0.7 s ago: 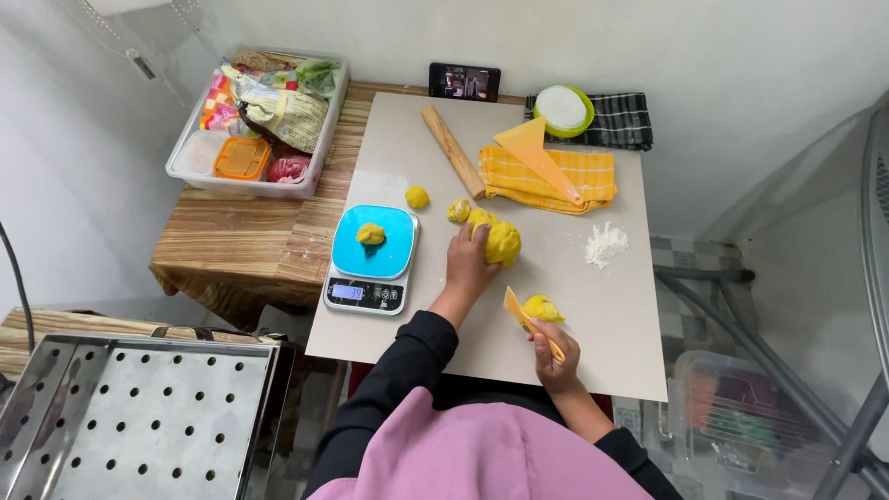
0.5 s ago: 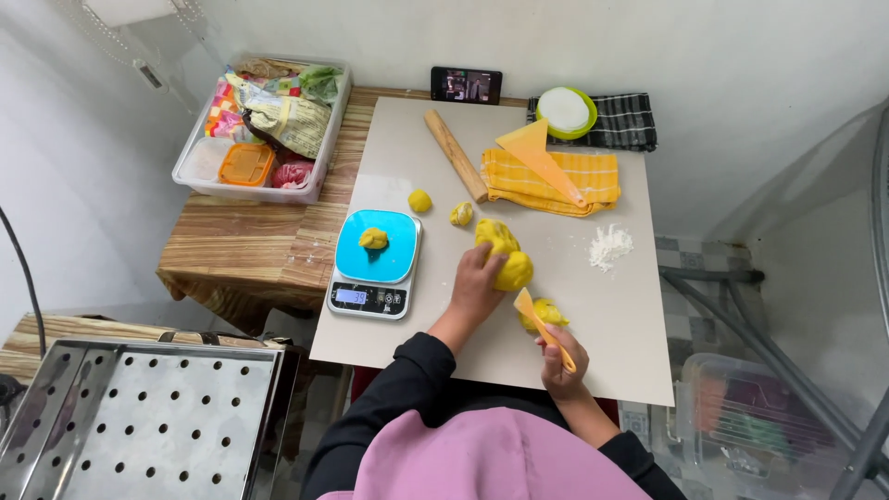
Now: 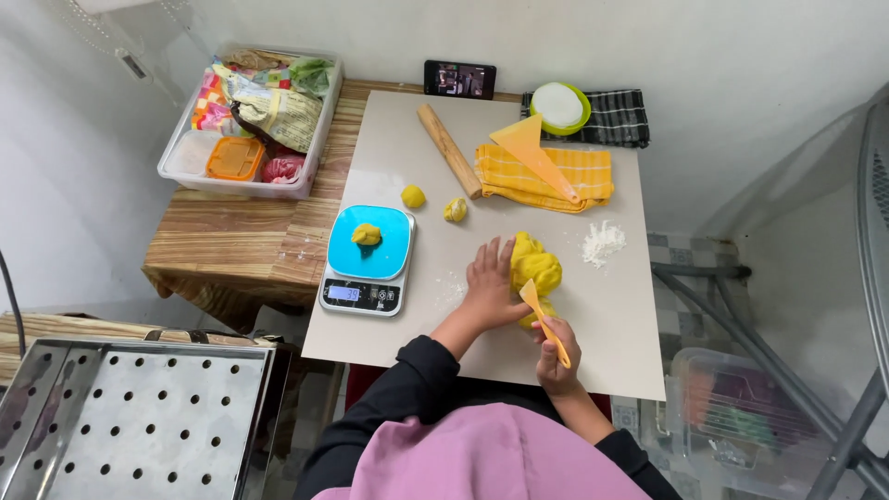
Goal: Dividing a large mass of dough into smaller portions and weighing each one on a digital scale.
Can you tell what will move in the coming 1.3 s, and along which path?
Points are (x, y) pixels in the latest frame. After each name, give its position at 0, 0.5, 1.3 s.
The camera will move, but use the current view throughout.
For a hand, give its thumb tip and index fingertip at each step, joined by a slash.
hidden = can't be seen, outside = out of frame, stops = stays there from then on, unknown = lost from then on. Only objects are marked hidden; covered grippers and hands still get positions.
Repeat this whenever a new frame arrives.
small yellow dough portion: (367, 235) (370, 234) (388, 200)
left hand: (532, 308)/(514, 237) (376, 239)/(367, 226) (391, 205)/(381, 194)

